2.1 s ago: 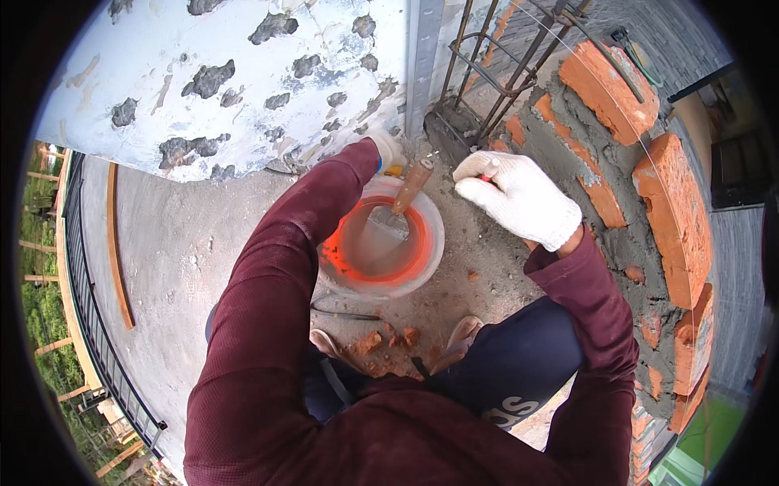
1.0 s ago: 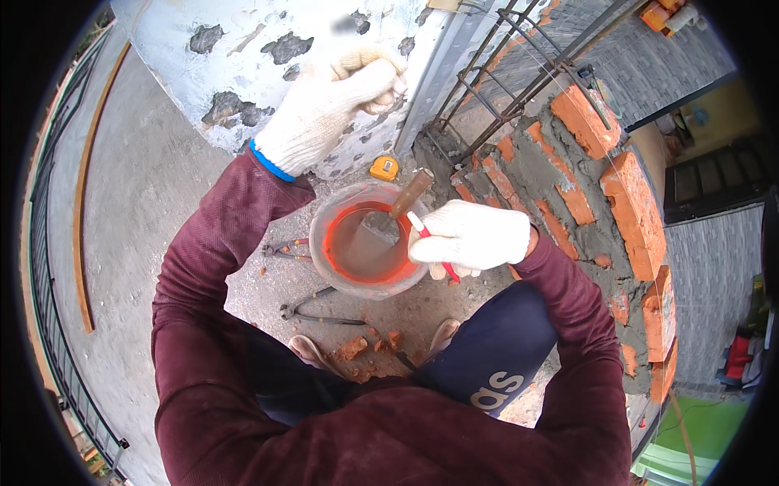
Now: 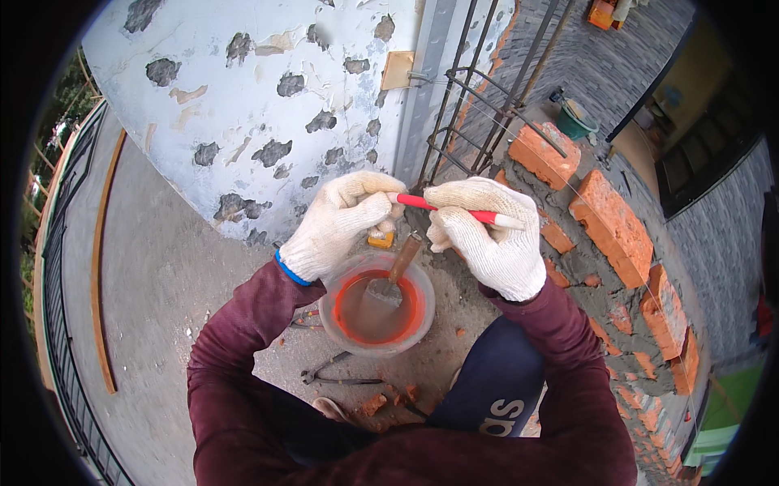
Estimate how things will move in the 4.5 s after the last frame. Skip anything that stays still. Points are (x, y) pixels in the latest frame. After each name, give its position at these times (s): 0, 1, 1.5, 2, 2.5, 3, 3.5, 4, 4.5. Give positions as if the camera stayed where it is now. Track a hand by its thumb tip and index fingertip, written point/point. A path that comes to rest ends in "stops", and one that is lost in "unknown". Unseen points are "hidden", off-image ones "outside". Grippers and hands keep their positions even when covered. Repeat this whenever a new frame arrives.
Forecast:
red and white pen: (460, 210) (400, 239) hidden hidden hidden hidden hidden (413, 240) (413, 240)
left hand: (385, 199)/(399, 190) (375, 192)/(384, 187) (448, 110)/(451, 104) (446, 102)/(447, 99) (467, 99)/(468, 91) (484, 111)/(488, 108) (492, 121)/(486, 112) (488, 115)/(478, 114) (477, 118)/(475, 114)
right hand: (438, 219)/(431, 198) (396, 222)/(410, 225) (479, 75)/(480, 68) (480, 77)/(470, 72) (488, 93)/(482, 91) (491, 100)/(479, 90) (483, 101)/(476, 76) (498, 43)/(489, 33) (527, 117)/(528, 114)

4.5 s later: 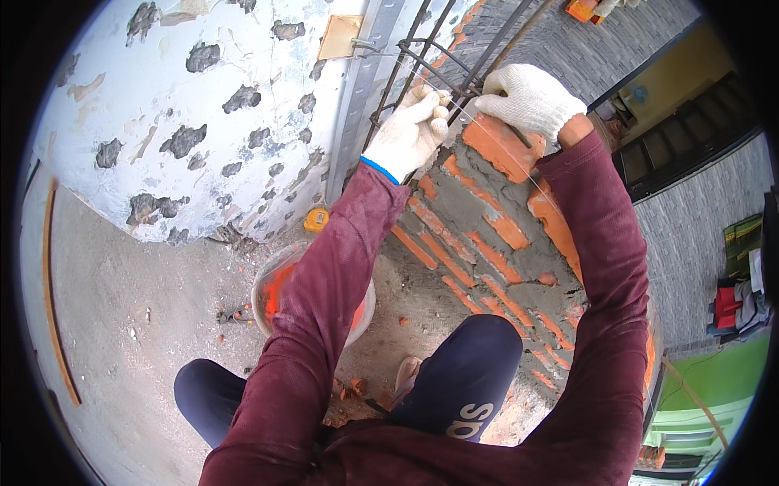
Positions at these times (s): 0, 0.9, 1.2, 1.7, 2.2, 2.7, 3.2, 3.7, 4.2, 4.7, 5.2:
thin white string line: (511, 154) (511, 154) (511, 154) (511, 154) (511, 154) hidden hidden hidden hidden hidden (399, 68)
left hand: (430, 96)/(428, 91) (388, 90)/(392, 90) (422, 98)/(427, 90) (391, 89)/(393, 82) (402, 105)/(402, 92) (413, 107)/(423, 100) (426, 84)/(439, 82) (441, 99)/(435, 101) (402, 107)/(396, 97) (351, 65)/(379, 68) (361, 63)/(380, 62)
right hand: (488, 98)/(490, 96) (495, 98)/(493, 94) (492, 100)/(493, 89) (485, 91)/(480, 77) (450, 44)/(445, 33) (445, 71)/(445, 59) (432, 77)/(429, 50) (417, 61)/(427, 52) (398, 20)/(398, 16) (418, 70)/(412, 63) (418, 89)/(420, 90)

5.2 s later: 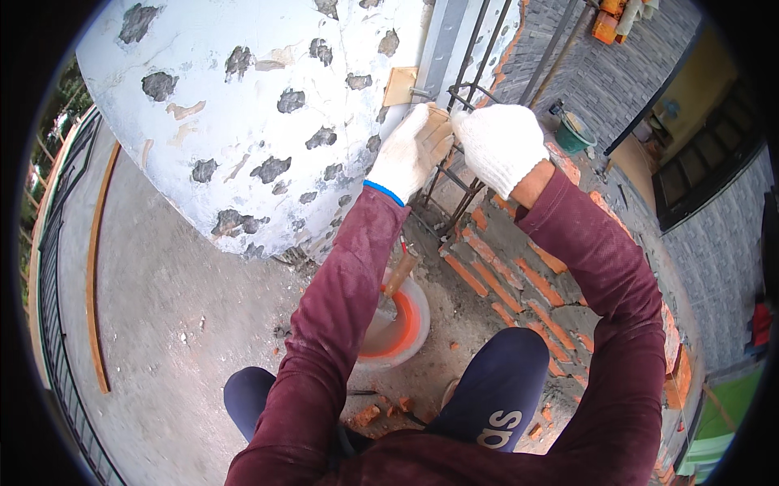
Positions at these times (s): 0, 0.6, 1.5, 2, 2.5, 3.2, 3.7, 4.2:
thin white string line: (453, 115) (548, 191) (566, 242) (569, 296) (561, 295) (582, 306) (609, 302) (600, 206)
short bent tie wire: hidden hidden (393, 142) (390, 130) (385, 132) (396, 123) (439, 105) (520, 78)
left hand: (419, 108)/(434, 106) (404, 130)/(408, 133) (381, 159)/(387, 158) (382, 151)/(389, 152) (373, 155)/(377, 152) (386, 133)/(394, 137) (414, 167)/(436, 174) (516, 99)/(526, 98)
right hand: (469, 132)/(470, 133) (405, 192)/(396, 202) (432, 116)/(433, 116) (441, 152)/(438, 147) (432, 122)/(426, 119) (458, 131)/(447, 124) (544, 124)/(522, 139) (610, 216)/(613, 197)

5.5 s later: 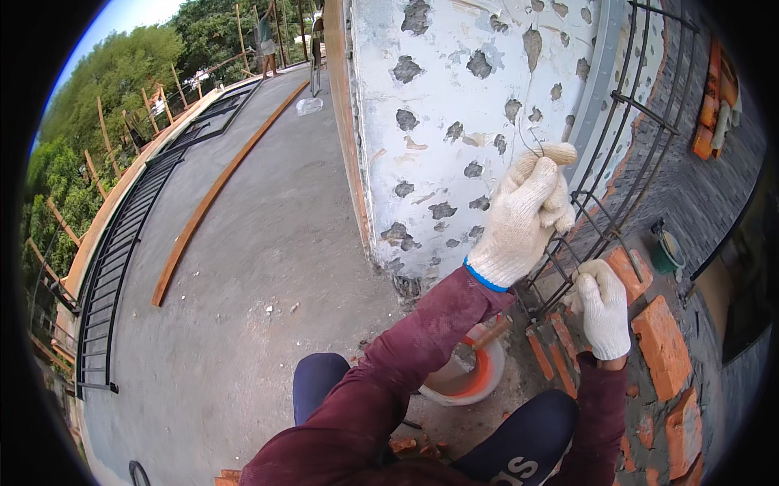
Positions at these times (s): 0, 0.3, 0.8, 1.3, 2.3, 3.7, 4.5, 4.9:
thin white string line: hidden hidden hidden (611, 328) (608, 316) (626, 335) (661, 243) (670, 235)
short bent tie wire: (531, 137) (539, 136) hidden hidden hidden hidden (531, 159) (566, 168)
left hand: (544, 159)/(565, 154) (561, 151)/(571, 145) (570, 166)/(579, 154) (566, 162)/(558, 134) (553, 108)/(574, 87) (542, 137)/(527, 134) (499, 166)/(487, 174) (542, 178)/(535, 189)
right hand: (584, 277)/(576, 279) (600, 262)/(598, 246) (608, 251)/(596, 243) (600, 222)/(598, 208) (591, 168)/(589, 155) (581, 142)/(579, 135) (593, 157)/(590, 152) (592, 160)/(591, 134)

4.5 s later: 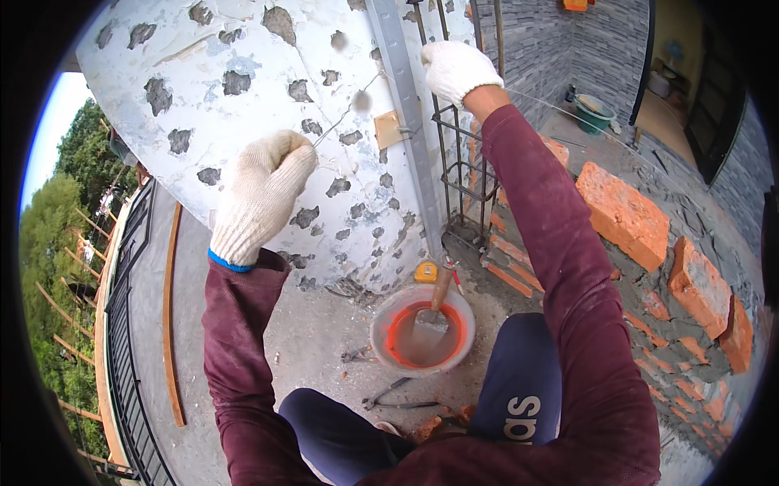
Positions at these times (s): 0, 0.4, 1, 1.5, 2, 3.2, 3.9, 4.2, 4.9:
thin white string line: (554, 107) (551, 94) (557, 99) (583, 111) (634, 133) (646, 131) (656, 141) (657, 148) (659, 149)
short bent tie wire: (338, 119) (364, 107) (384, 64) hidden hidden hidden hidden hidden hidden
left hand: (306, 151)/(307, 163) (335, 138)/(346, 149) (388, 77)/(376, 69) (398, 62)/(385, 64) (402, 57)/(390, 62) stops
right hand: (433, 66)/(430, 64) (418, 72)/(403, 48) (439, 49)/(431, 58) (439, 17)/(442, 23) (432, 21)/(442, 16) (440, 24)/(437, 15) (416, 5)/(431, 11) (424, 6)/(427, 7) (424, 16)/(437, 11)

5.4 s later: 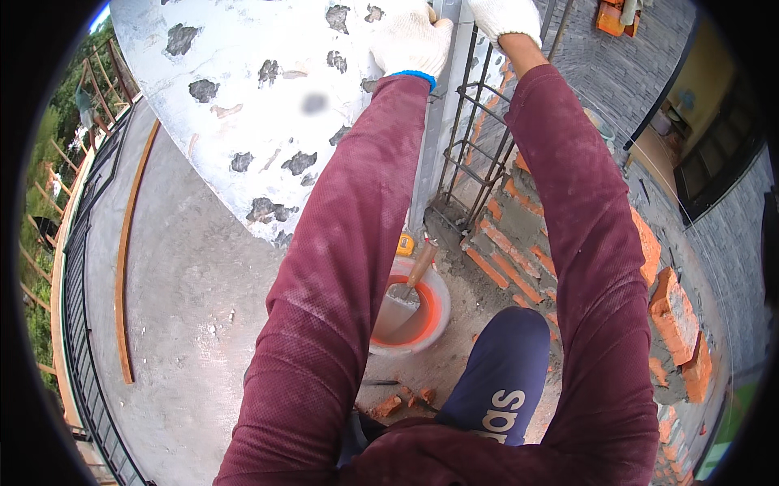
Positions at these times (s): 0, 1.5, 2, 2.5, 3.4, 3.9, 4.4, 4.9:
thin white string line: (651, 182) (632, 424) stops
left hand: (441, 22)/(423, 17) (430, 359)/(452, 355) (381, 349)/(394, 344) (611, 328)/(593, 324) unknown
right hand: outside/(481, 1) (424, 394)/(418, 389) outside outside outside unknown

